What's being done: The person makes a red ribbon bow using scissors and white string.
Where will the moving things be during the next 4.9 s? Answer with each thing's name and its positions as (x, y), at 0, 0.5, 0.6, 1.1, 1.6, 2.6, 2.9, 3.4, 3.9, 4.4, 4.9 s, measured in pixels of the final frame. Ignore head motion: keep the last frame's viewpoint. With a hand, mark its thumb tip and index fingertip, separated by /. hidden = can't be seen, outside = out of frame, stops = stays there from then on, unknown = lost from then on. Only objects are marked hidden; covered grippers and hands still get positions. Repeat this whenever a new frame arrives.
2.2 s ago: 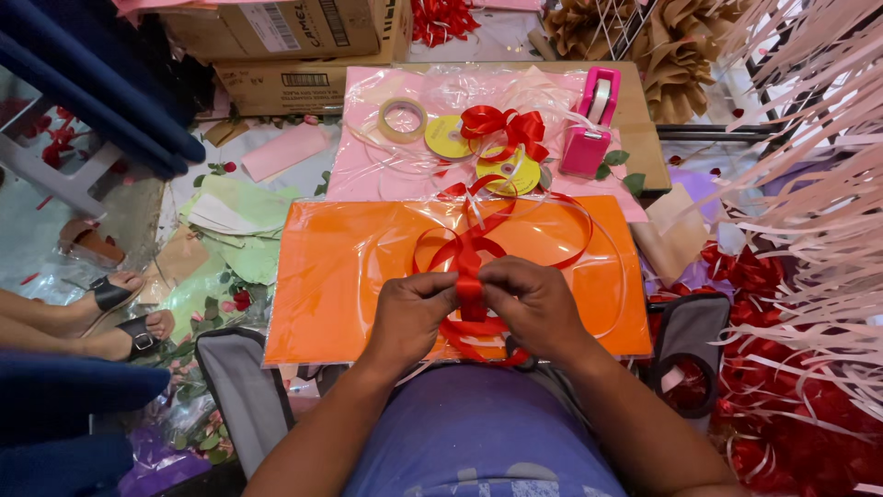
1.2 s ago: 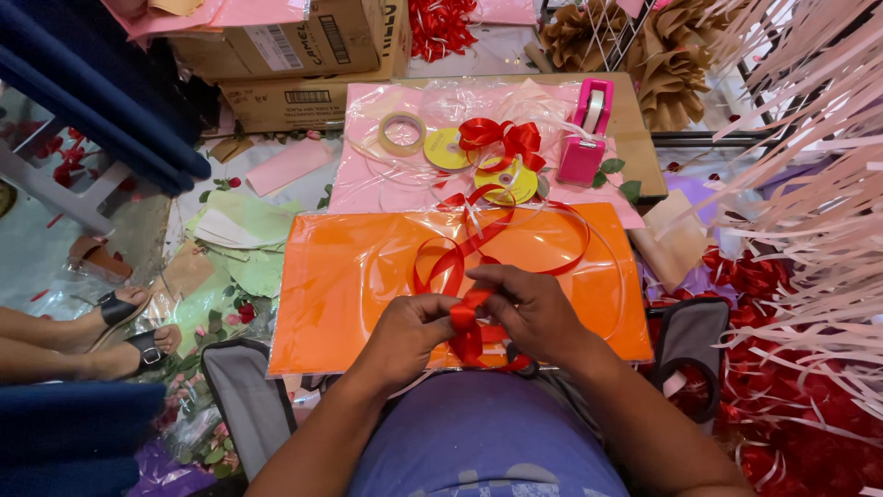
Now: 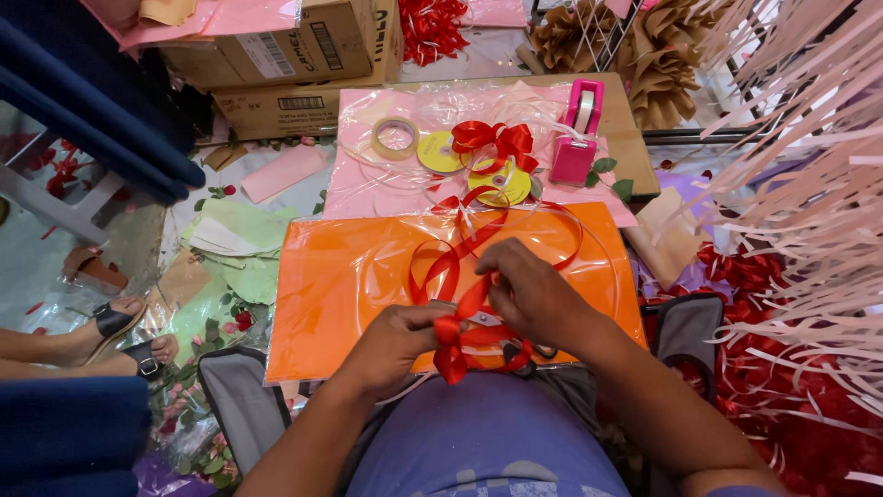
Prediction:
red satin ribbon, looped into a bow: (450, 329) (432, 301) (437, 302) (425, 311) (460, 322) (457, 309) (455, 305) (448, 309) (150, 307) (429, 318) (441, 321)
left hand: (460, 330)/(469, 323) (434, 300)/(446, 292) (440, 299)/(453, 296) (436, 308)/(447, 300) (467, 321)/(472, 313) (460, 306)/(459, 299) (453, 303)/(451, 298) (461, 309)/(461, 292) (130, 312)/(113, 306) (437, 320)/(441, 306) (450, 313)/(453, 302)
right hand: (491, 285)/(476, 268) (461, 294)/(474, 233) (465, 284)/(464, 244) (474, 288)/(467, 283) (473, 296)/(464, 289) (472, 298)/(473, 292) (467, 302)/(464, 296) (483, 303)/(461, 273) (527, 344)/(550, 342) (468, 348)/(460, 339) (474, 380)/(481, 375)

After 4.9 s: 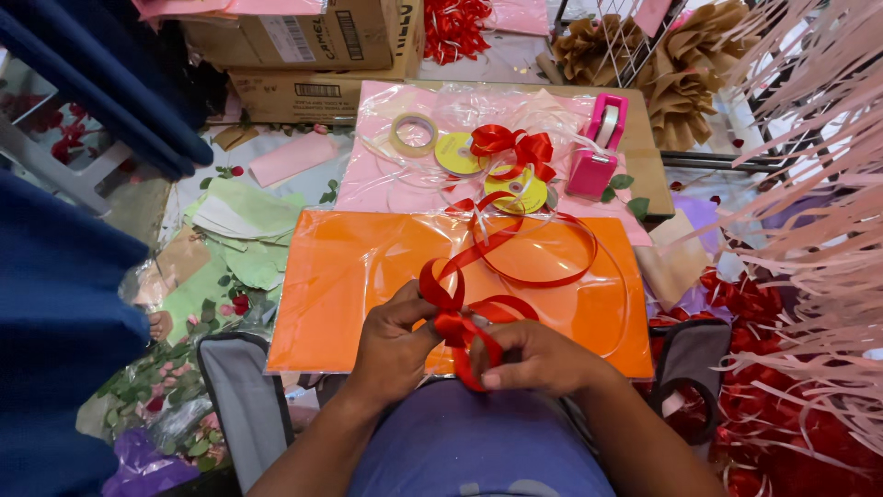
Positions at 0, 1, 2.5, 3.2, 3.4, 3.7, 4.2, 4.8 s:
red satin ribbon, looped into a bow: (451, 326) (458, 322) (450, 289) (452, 293) (451, 291) (449, 288) (442, 287) (436, 281)
left hand: (463, 319)/(466, 308) (471, 322)/(474, 309) (459, 285)/(464, 278) (463, 287)/(465, 284) (457, 284)/(460, 279) (461, 287)/(463, 284) (452, 283)/(455, 273) (447, 284)/(450, 266)
right hand: (481, 388)/(487, 383) (474, 323)/(473, 344) (492, 277)/(487, 254) (483, 316)/(489, 330) (484, 336)/(477, 330) (486, 289)/(479, 285) (498, 290)/(494, 281) (498, 282)/(487, 267)

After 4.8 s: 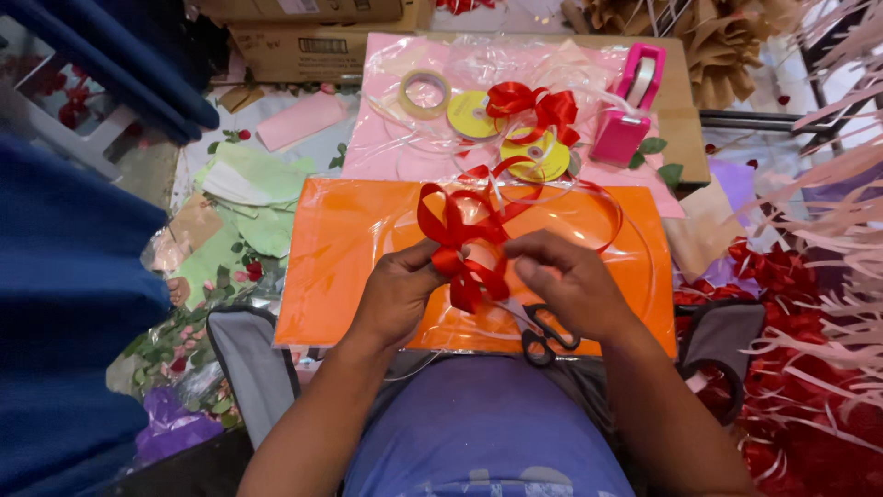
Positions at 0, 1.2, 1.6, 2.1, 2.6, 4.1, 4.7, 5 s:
red satin ribbon, looped into a bow: (450, 260) (472, 271) (470, 275) (460, 269) (444, 263) (475, 269) stops
left hand: (461, 263)/(464, 243) (482, 272)/(482, 268) (479, 271)/(477, 268) (469, 270)/(474, 262) (442, 264)/(454, 256) (485, 270)/(489, 262) (490, 267)/(487, 262) (482, 263)/(485, 257)
right hand: (517, 261)/(505, 245) (490, 269)/(494, 256) (490, 281)/(477, 270) (506, 296)/(501, 293) (494, 295)/(491, 297) (502, 268)/(501, 264) (494, 268)/(491, 260) (498, 270)/(491, 261)

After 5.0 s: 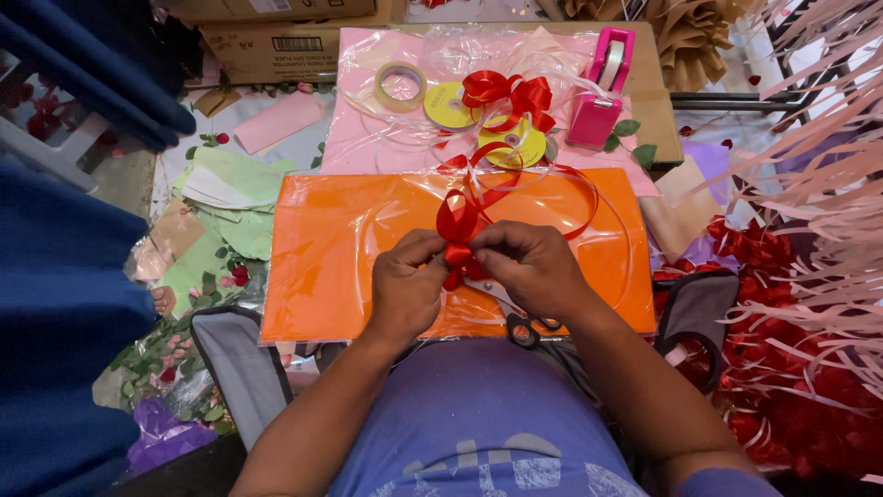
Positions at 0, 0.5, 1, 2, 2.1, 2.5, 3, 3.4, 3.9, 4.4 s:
red satin ribbon, looped into a bow: (458, 255) (466, 260) (476, 273) (433, 264) (439, 268) (433, 267) (453, 265) (454, 266) (453, 261) (463, 264)
left hand: (460, 249)/(463, 243) (471, 264)/(474, 266) (468, 284)/(462, 293) (444, 262)/(451, 253) (452, 266)/(460, 261) (443, 269)/(446, 262) (464, 262)/(465, 268) (467, 260)/(472, 266) (463, 256)/(467, 259) (465, 263)/(466, 256)
right hand: (477, 255)/(469, 247) (479, 237)/(463, 232) (498, 262)/(492, 276) (502, 250)/(495, 235) (482, 258)/(506, 199) (484, 264)/(479, 261) (467, 267)/(467, 250) (471, 271)/(467, 247) (474, 255)/(472, 249) (471, 254)/(476, 245)

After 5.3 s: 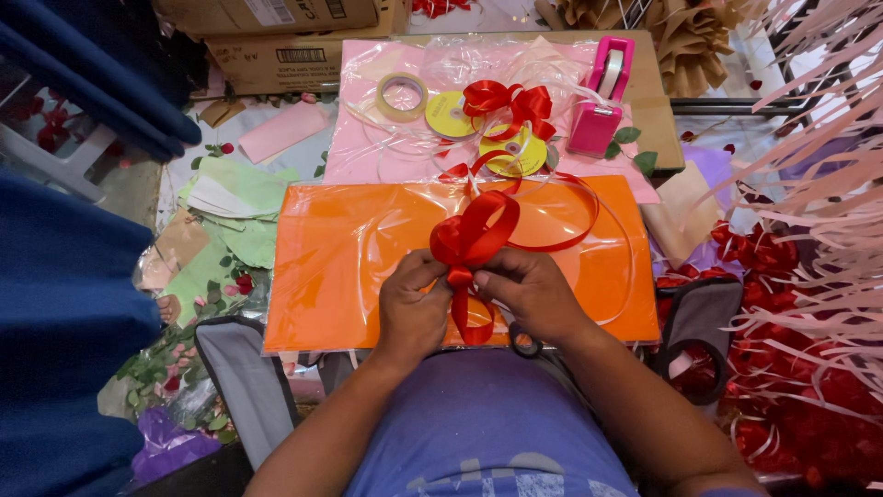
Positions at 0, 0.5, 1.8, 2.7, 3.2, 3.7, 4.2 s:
red satin ribbon, looped into a bow: (461, 275) (425, 264) (452, 284) (399, 261) (447, 266) (444, 261) (436, 269)
left hand: (460, 271)/(463, 263) (428, 262)/(434, 254) (463, 282)/(467, 272) (404, 256)/(413, 252) (460, 264)/(466, 263) (450, 258)/(457, 254) (441, 271)/(444, 268)
right hand: (474, 278)/(467, 267) (493, 263)/(460, 285) (467, 291)/(468, 298) (527, 252)/(520, 236) (504, 241)/(492, 254) (486, 216)/(488, 210) (466, 255)/(468, 223)

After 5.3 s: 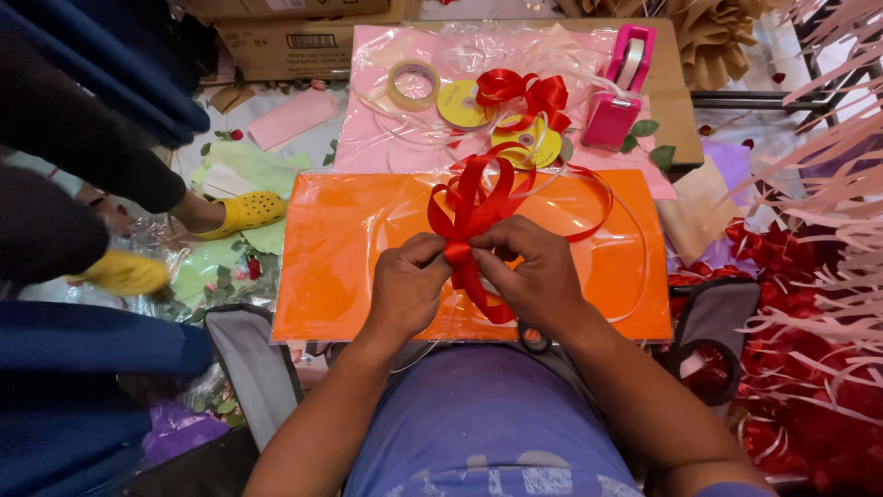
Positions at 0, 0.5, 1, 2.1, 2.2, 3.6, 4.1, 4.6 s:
red satin ribbon, looped into a bow: (458, 251) (454, 256) (449, 253) (416, 240) (402, 238) (460, 250) stops
left hand: (464, 254)/(465, 255) (462, 253)/(462, 248) (464, 252)/(468, 245) (418, 239)/(423, 230) (404, 234)/(411, 225) (466, 247)/(472, 240) stops
right hand: (472, 252)/(472, 244) (481, 263)/(464, 244) (501, 246)/(490, 267) (522, 270)/(517, 289) (530, 283)/(523, 294) (483, 251)/(479, 245) (480, 253)/(478, 246) (489, 255)/(481, 243)

